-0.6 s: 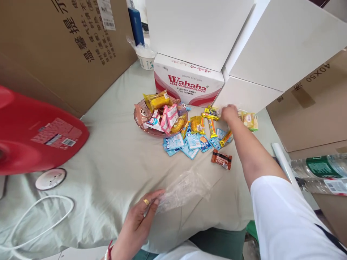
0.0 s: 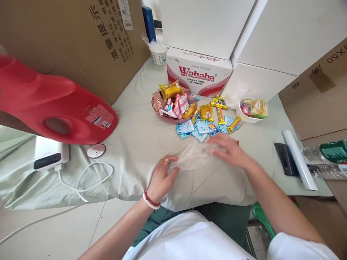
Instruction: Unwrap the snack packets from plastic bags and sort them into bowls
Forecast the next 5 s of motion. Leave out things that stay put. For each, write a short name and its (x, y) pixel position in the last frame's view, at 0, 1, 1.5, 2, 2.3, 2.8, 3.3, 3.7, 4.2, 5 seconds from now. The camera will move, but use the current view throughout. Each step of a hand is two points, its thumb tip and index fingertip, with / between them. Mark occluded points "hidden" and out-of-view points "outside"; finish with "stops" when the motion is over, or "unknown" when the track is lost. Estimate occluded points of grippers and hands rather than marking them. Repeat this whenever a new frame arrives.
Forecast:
brown snack packet: (229, 142) (229, 142) (229, 142) (228, 144) (231, 145) (198, 172) (235, 153) (242, 148) stops
pink bowl of snacks: (175, 104) (175, 104) (175, 104) (175, 104) (175, 104) (174, 105) (159, 106) stops
clear plastic wrap sheet: (194, 155) (195, 167) (193, 172) stops
left hand: (177, 164)/(177, 163) (173, 147)/(172, 147) (188, 167)/(190, 153) (181, 173)/(181, 153) (182, 175)/(182, 154) (180, 128)/(179, 120) (158, 124)/(155, 120) (175, 162)/(179, 150) (174, 165)/(178, 150) (177, 167)/(178, 151)
right hand: (211, 149)/(206, 141) (220, 171)/(211, 175) (227, 170)/(218, 174) (229, 148)/(229, 138) (226, 152)/(227, 141) (204, 176)/(198, 164) (235, 158)/(235, 148) (227, 131)/(226, 124) (196, 96)/(192, 96) (194, 101)/(191, 92)

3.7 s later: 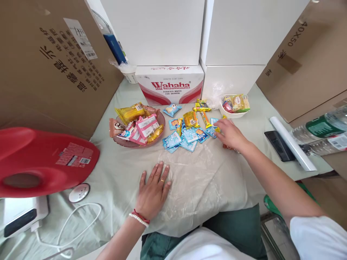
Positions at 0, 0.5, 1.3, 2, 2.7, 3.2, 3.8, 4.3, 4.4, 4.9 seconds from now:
light blue snack packet: (172, 110) (169, 113) (169, 112) (191, 173) (199, 168) (184, 175) (184, 175) (184, 175) (184, 175) (180, 176)
clear plastic wrap sheet: (195, 181) (195, 181) (195, 181) (195, 181) (195, 181) (195, 181) (185, 172) stops
left hand: (169, 182)/(171, 167) (169, 185)/(169, 167) (172, 186)/(170, 168) (174, 183)/(171, 166) (172, 186)/(168, 168) (151, 205)/(168, 186) (160, 180)/(160, 187) (166, 188)/(161, 171) (168, 176)/(160, 165) (166, 169)/(161, 167)
right hand: (215, 134)/(212, 127) (176, 107)/(173, 108) (176, 112)/(171, 104) (194, 173)/(191, 166) (203, 177)/(195, 164) (201, 211)/(197, 190) (199, 169)/(199, 172) (181, 154)/(179, 144) (180, 154)/(178, 145) (179, 163)/(177, 162)

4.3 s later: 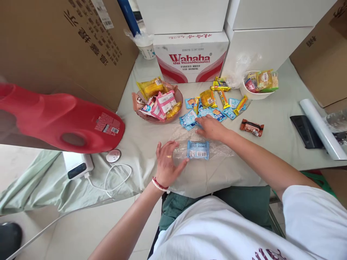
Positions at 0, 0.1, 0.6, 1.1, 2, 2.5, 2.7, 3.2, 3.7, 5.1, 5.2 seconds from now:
light blue snack packet: (198, 150) (198, 150) (196, 150) (200, 147) (202, 149) (215, 148) (225, 150) (257, 72) (247, 78) (249, 73) (249, 73)
clear plastic wrap sheet: (200, 147) (200, 148) (198, 149) (207, 150) (204, 149) (215, 148) (225, 150) (257, 73) (247, 79) (249, 71) (249, 71)
clear plastic wrap sheet: hidden hidden hidden hidden hidden hidden hidden (234, 71) (234, 71) (209, 154) (204, 148)
left hand: (184, 159)/(180, 143) (185, 149)/(178, 139) (183, 144)/(178, 142) (189, 147)/(194, 145) (199, 149)/(191, 140) (217, 166)/(224, 160) (210, 175)/(220, 168) (181, 170)/(185, 164) (180, 171)/(184, 164) (213, 137)/(208, 141) (204, 131)/(200, 138)
right hand: (198, 131)/(196, 122) (196, 132)/(195, 123) (197, 139)/(194, 138) (196, 163)/(191, 164) (215, 154)/(217, 148) (225, 153)/(217, 146) (237, 149)/(231, 144) (261, 63)/(258, 65) (249, 70)/(245, 72) (222, 130)/(221, 130) (227, 122)/(225, 124)

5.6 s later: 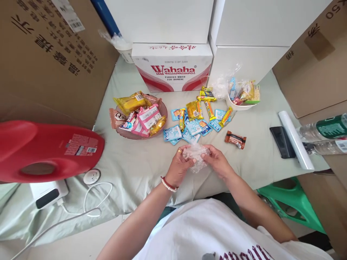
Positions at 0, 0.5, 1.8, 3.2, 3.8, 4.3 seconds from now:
clear plastic wrap sheet: (196, 155) (199, 162) (194, 162) (202, 175) (194, 173) (194, 173)
left hand: (196, 157)/(190, 149) (190, 156)/(186, 157) (160, 152)/(166, 156) (185, 168)/(184, 156) (184, 175)/(177, 156) (184, 175)/(178, 156)
right hand: (200, 155)/(200, 149) (218, 154)/(212, 154) (219, 153)/(221, 153) (218, 145)/(218, 143) (220, 122)/(221, 123) (202, 112)/(200, 110)

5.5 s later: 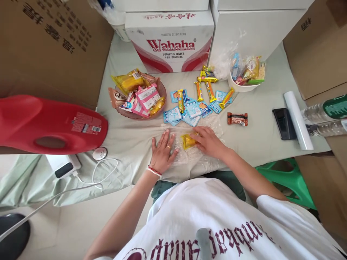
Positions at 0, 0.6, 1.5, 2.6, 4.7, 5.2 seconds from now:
yellow cake packet: (189, 141) (194, 138) (194, 138) (196, 136) hidden (252, 67)
clear plastic wrap sheet: (192, 150) (192, 150) (188, 134) (194, 136) hidden (252, 67)
left hand: (178, 149)/(175, 134) (165, 161)/(177, 146) (172, 131)/(162, 123) (191, 141)/(193, 135) (167, 161)/(170, 150) unknown
right hand: (196, 144)/(189, 137) (211, 144)/(205, 144) (192, 122)/(188, 118) (210, 135)/(210, 130) unknown

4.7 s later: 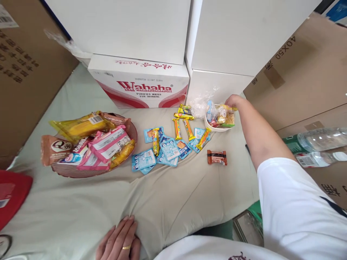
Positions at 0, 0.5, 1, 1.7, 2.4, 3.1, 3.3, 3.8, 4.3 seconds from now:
white bowl of snacks: (220, 118) (220, 118) (220, 118) (221, 118) (221, 118) (224, 122) (227, 127) (240, 123) (237, 132)
light blue snack packet: (211, 111) (211, 111) (211, 111) (218, 111) (215, 113) (218, 120) (222, 124) (237, 120) (233, 130)
yellow cake packet: hidden (225, 111) (225, 111) (225, 109) (225, 110) (228, 111) (232, 114) (248, 113) (242, 118)
clear plastic wrap sheet: (211, 110) (211, 110) (211, 110) (218, 111) (214, 113) (218, 120) (222, 124) (237, 120) (233, 130)
clear plastic wrap sheet: hidden (225, 111) (225, 111) (225, 109) (225, 110) (228, 111) (232, 114) (248, 113) (242, 118)
crumpled clear plastic wrap: (198, 107) (198, 107) (198, 107) (198, 107) (198, 107) (198, 110) (185, 109) (204, 143) (210, 139)

